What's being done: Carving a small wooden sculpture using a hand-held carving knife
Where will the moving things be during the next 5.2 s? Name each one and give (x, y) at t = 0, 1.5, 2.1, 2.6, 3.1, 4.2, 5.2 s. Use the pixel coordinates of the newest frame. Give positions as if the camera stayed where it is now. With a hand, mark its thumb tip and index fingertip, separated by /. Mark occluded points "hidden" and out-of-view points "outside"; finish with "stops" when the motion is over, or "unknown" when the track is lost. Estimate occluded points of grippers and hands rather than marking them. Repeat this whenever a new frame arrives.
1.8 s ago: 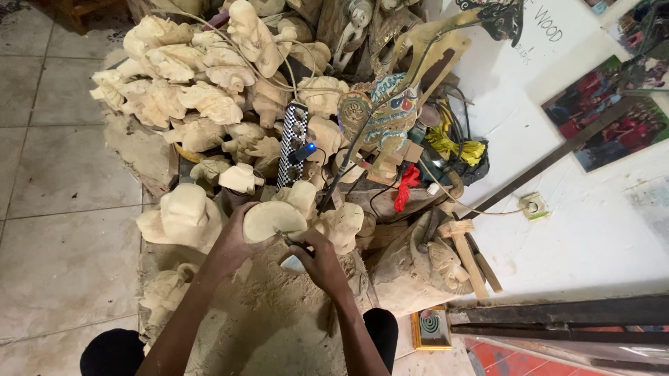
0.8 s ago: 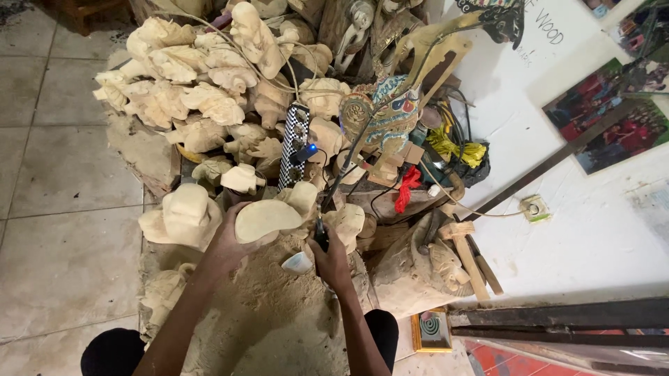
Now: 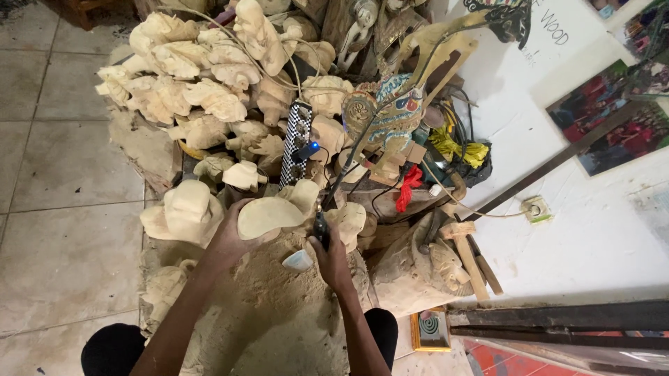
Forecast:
small pale wooden sculpture with curved base: (268, 218) (268, 218) (267, 224) (270, 232) (268, 228) (272, 234) (277, 234)
black rotary carving tool: (322, 232) (319, 230) (310, 255) (301, 257) (303, 256) hidden (302, 254)
left hand: (267, 235)/(251, 201) (269, 233)/(251, 200) (270, 234)/(250, 203) (271, 231)/(256, 210) (262, 223)/(244, 229) (278, 253)/(264, 211) (292, 247)/(276, 217)
right hand: (306, 237)/(315, 222) (313, 251)/(328, 215) (315, 269)/(307, 247) (303, 272)/(304, 253) (276, 270)/(295, 236) (282, 246)/(274, 224) (299, 263)/(298, 247)

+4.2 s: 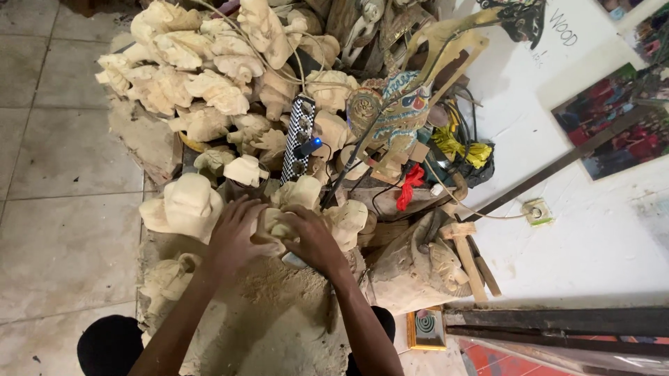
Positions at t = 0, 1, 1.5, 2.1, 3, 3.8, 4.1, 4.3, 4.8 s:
small pale wooden sculpture with curved base: (272, 230) (277, 230) (277, 235) (270, 244) (270, 238) (275, 245) (273, 243) stops
black rotary carving tool: hidden (302, 251) (314, 252) (328, 253) stops
small piece of sandpaper: (293, 260) (293, 260) (304, 256) (308, 258) (284, 238) (292, 241) (285, 243) (286, 236) (279, 239)
left hand: (277, 249)/(265, 207) (292, 244)/(276, 213) (284, 248)/(278, 213) (277, 255)/(276, 225) (278, 228)/(275, 216) (272, 229)/(276, 220) (274, 235)/(274, 219) (274, 234)/(272, 218) (270, 237)/(277, 221)
right hand: (282, 242)/(274, 220) (298, 260)/(298, 244) (313, 253)/(307, 242) (305, 259)/(305, 257) (283, 247)/(278, 232) (295, 245)/(286, 233) (288, 248)/(273, 234) (292, 243)/(284, 229) (283, 247)/(272, 234)

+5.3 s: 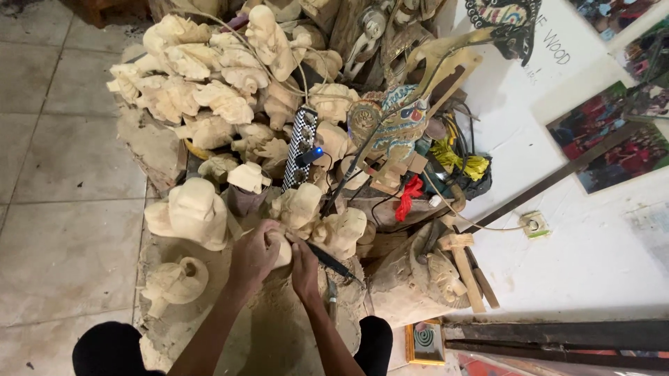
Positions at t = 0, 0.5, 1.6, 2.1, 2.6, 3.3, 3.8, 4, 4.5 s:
small pale wooden sculpture with curved base: (276, 248) (272, 245) (276, 250) (268, 252) stops
small piece of sandpaper: (292, 239) (281, 241) (288, 240) (290, 245) (274, 245) (276, 245) (282, 242) (277, 246) (275, 244)
left hand: (272, 243)/(276, 225) (274, 242)/(279, 225) (271, 243)/(275, 226) (271, 272)/(251, 236) (269, 274)/(264, 232) (273, 287)/(272, 231) (276, 285)/(271, 230) (278, 287)/(273, 231) (277, 279)/(276, 230)
right hand: (297, 243)/(287, 232) (286, 257)/(276, 241) (289, 250)/(280, 242) (296, 252)/(287, 239) (272, 259)/(265, 250) (269, 260)/(264, 257) (283, 249)/(278, 242) (274, 256)/(270, 252) (272, 255)/(265, 251)

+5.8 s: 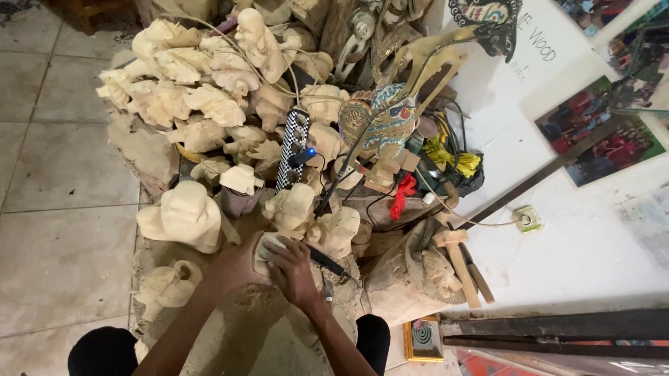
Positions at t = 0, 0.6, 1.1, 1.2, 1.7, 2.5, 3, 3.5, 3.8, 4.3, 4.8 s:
small piece of sandpaper: (271, 245) (277, 246) (286, 241) (271, 251) (288, 241) (289, 241) (285, 246) (282, 247) (274, 249) (287, 238) (278, 245)
left hand: (276, 284)/(266, 231) (246, 246)/(256, 232) (246, 247)/(257, 233) (245, 251)/(251, 232) (244, 248)/(254, 235) (249, 242)/(258, 233) (261, 259)/(258, 234) (269, 281)/(264, 232) (266, 276)/(265, 230) (265, 276)/(261, 234) (262, 278)/(255, 235)
right hand: (266, 262)/(261, 256) (270, 262)/(263, 256) (280, 252)/(273, 252) (266, 268)/(260, 263) (280, 256)/(274, 253) (282, 253)/(279, 254) (281, 263)/(273, 262) (280, 264)/(272, 256) (269, 266)/(264, 260) (284, 249)/(279, 246) (275, 261)/(271, 263)

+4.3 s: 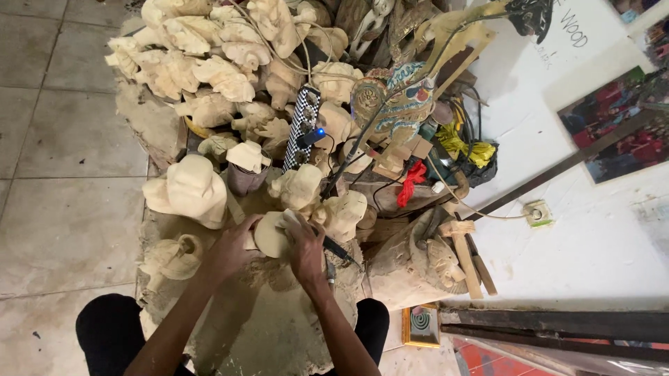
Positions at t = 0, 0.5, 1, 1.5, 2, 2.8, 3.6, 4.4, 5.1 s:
small pale wooden sculpture with curved base: (269, 235) (265, 236) (272, 236) (265, 226) (269, 229) (263, 224) (263, 224) (272, 230) (272, 220)
small piece of sandpaper: (289, 219) (280, 226) (305, 225) (280, 220) (290, 223) (273, 228) (276, 223) (311, 224) (282, 217)
left hand: (266, 257)/(262, 214) (263, 259)/(256, 215) (265, 257)/(263, 223) (267, 236)/(266, 210) (269, 235)/(265, 207) (267, 236)/(262, 206) (270, 237)/(265, 208) (274, 234)/(269, 201) (284, 226)/(276, 198)
right hand: (285, 230)/(281, 227) (276, 242)/(273, 244) (299, 232)/(293, 223) (282, 234)/(277, 219) (292, 229)/(287, 216) (273, 234)/(267, 224) (274, 235)/(269, 219) (324, 227)/(313, 216) (282, 223)/(280, 210)

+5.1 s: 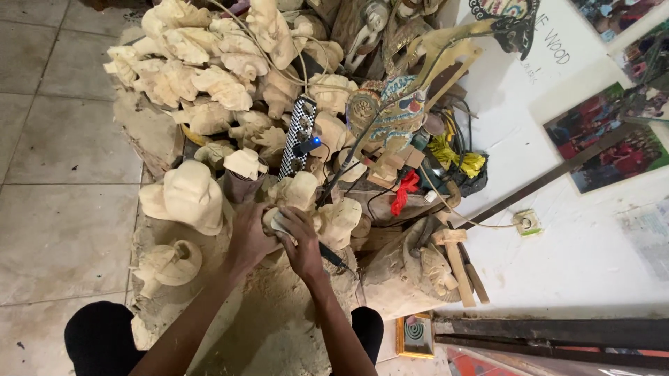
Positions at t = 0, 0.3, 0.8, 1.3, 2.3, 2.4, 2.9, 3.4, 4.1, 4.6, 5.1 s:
small piece of sandpaper: (278, 221) (278, 215) (280, 212) (280, 213) (280, 213) (288, 209) (287, 206) (286, 209) (287, 209) (285, 212) (282, 213)

